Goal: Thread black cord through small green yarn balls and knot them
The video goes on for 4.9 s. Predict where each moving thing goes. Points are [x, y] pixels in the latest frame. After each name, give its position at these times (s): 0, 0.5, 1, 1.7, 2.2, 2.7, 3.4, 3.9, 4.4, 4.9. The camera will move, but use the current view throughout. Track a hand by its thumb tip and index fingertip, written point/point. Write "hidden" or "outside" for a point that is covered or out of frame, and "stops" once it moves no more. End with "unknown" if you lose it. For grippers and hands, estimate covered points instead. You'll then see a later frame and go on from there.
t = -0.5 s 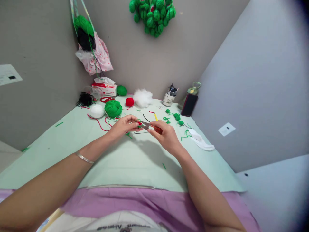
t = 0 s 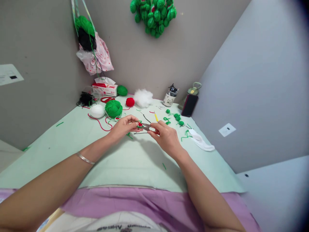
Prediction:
orange thread snips: [151, 128] [150, 128] [150, 128] [149, 130] [148, 129] [147, 130] [147, 129] [149, 130] [152, 136] [148, 152]
small green and red crocheted piece: [140, 125] [140, 125] [140, 125] [139, 126] [139, 125] [139, 126] [140, 126] [141, 127] [138, 126] [130, 118]
left hand: [141, 123]/[138, 122] [142, 121]/[138, 122] [142, 122]/[139, 123] [142, 122]/[139, 123] [141, 122]/[139, 123] [141, 122]/[140, 123] [141, 122]/[140, 123] [139, 123]/[141, 123] [139, 122]/[139, 123] [134, 116]/[131, 115]
right hand: [150, 131]/[150, 127] [149, 131]/[149, 127] [148, 131]/[148, 127] [148, 131]/[148, 131] [147, 132]/[148, 129] [146, 131]/[147, 129] [146, 132]/[147, 129] [147, 132]/[147, 131] [152, 131]/[147, 136] [150, 119]/[149, 123]

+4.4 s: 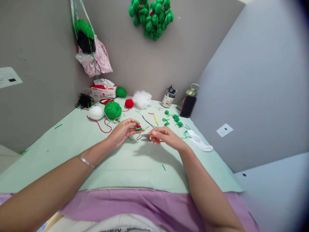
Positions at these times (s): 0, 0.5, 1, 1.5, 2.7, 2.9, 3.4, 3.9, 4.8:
orange thread snips: [152, 137] [148, 153] stops
small green and red crocheted piece: [138, 128] [131, 120] [128, 123] [132, 122] stops
small green and red crocheted piece: [117, 121] [116, 120] [116, 120] [116, 120] [131, 117] [134, 120] [136, 122] [140, 126] [139, 128]
black cord with needle: [141, 136] [141, 136] [142, 132] [123, 125] [140, 131] [143, 131] [142, 133] [143, 134] [143, 136]
left hand: [139, 124]/[139, 124] [134, 117]/[131, 117] [127, 118]/[128, 112] [116, 119]/[119, 120] [132, 117]/[131, 114] [135, 120]/[134, 117] [137, 120]/[137, 119] [141, 124]/[142, 125] [142, 128]/[142, 128]
right hand: [151, 133]/[147, 137] [149, 121]/[148, 124] [143, 115]/[141, 115] [153, 120]/[151, 118] [157, 117]/[156, 116] [157, 119]/[155, 116] [158, 118]/[157, 121] [148, 127]/[147, 129] [149, 130]/[148, 133]

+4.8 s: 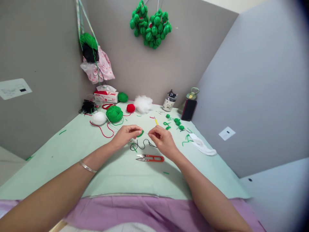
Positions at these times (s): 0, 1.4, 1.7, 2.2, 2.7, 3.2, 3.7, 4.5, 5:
small green and red crocheted piece: [141, 133] [142, 133] [143, 133] [143, 133] [144, 136] [143, 143] [141, 137] stops
black cord with needle: [145, 142] [145, 143] [146, 143] [146, 144] [144, 145] [149, 135] [168, 129] [154, 141] [152, 139]
left hand: [144, 132]/[143, 133] [143, 131]/[145, 132] [144, 132]/[145, 133] [144, 132]/[144, 131] [146, 135]/[143, 134] [146, 143]/[142, 140] [144, 137]/[141, 136] stops
right hand: [151, 135]/[150, 138] [150, 134]/[146, 133] [150, 135]/[146, 134] [146, 135]/[145, 132] [146, 135]/[145, 136] [157, 125]/[156, 129] [204, 111]/[206, 115] [159, 129]/[152, 124] [151, 132]/[151, 134]

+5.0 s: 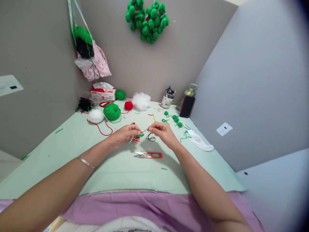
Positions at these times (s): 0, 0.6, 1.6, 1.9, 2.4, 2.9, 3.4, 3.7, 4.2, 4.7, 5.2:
small green and red crocheted piece: [140, 135] [140, 135] [140, 132] [139, 129] [139, 129] [141, 131] [141, 128] [142, 129] [143, 133] [147, 135] [145, 131]
black cord with needle: [150, 135] [152, 131] [150, 134] [146, 136] [143, 136] [144, 138] [145, 136] [147, 136] [145, 139] [154, 132] [164, 135]
left hand: [143, 133]/[140, 133] [143, 133]/[139, 134] [142, 131]/[141, 130] [141, 129]/[138, 128] [141, 130]/[138, 128] [143, 134]/[140, 131] [139, 130]/[139, 128] [138, 132]/[142, 131] [141, 134]/[144, 134] [148, 137]/[147, 136] [146, 131]/[146, 132]
right hand: [148, 129]/[148, 131] [158, 121]/[157, 123] [159, 120]/[156, 115] [147, 130]/[145, 132] [147, 135]/[144, 137] [145, 134]/[144, 137] [144, 130]/[145, 134] [144, 129]/[145, 134] [146, 130]/[146, 132] [167, 115]/[168, 117] [179, 113]/[179, 111]

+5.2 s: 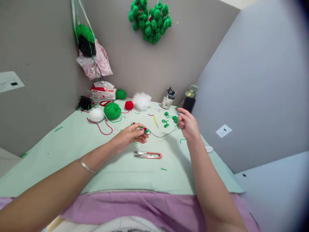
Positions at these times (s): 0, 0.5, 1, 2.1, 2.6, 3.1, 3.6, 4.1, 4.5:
black cord with needle: [164, 135] [153, 137] [155, 135] [150, 139] stops
right hand: [180, 114]/[179, 112] [155, 128]/[155, 131] [157, 124]/[153, 124] [146, 132]/[146, 132] [147, 134]/[147, 134] [147, 131]/[145, 132] [147, 136]/[146, 137] [148, 129]/[146, 131] [146, 133]/[146, 135]

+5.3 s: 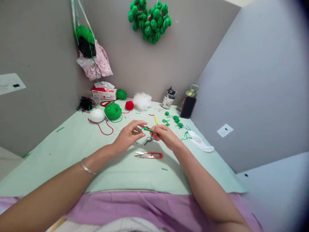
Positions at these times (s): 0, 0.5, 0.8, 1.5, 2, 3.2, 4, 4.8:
left hand: [146, 134]/[147, 125] [142, 126]/[140, 127] [141, 125]/[141, 127] [142, 126]/[140, 127] [143, 127]/[142, 129] [143, 130]/[144, 132] stops
right hand: [151, 129]/[151, 135] [154, 127]/[151, 117] [151, 129]/[149, 131] [152, 130]/[149, 132] [152, 129]/[150, 131] [150, 133]/[147, 132] [148, 130]/[148, 132] [147, 131]/[148, 134]

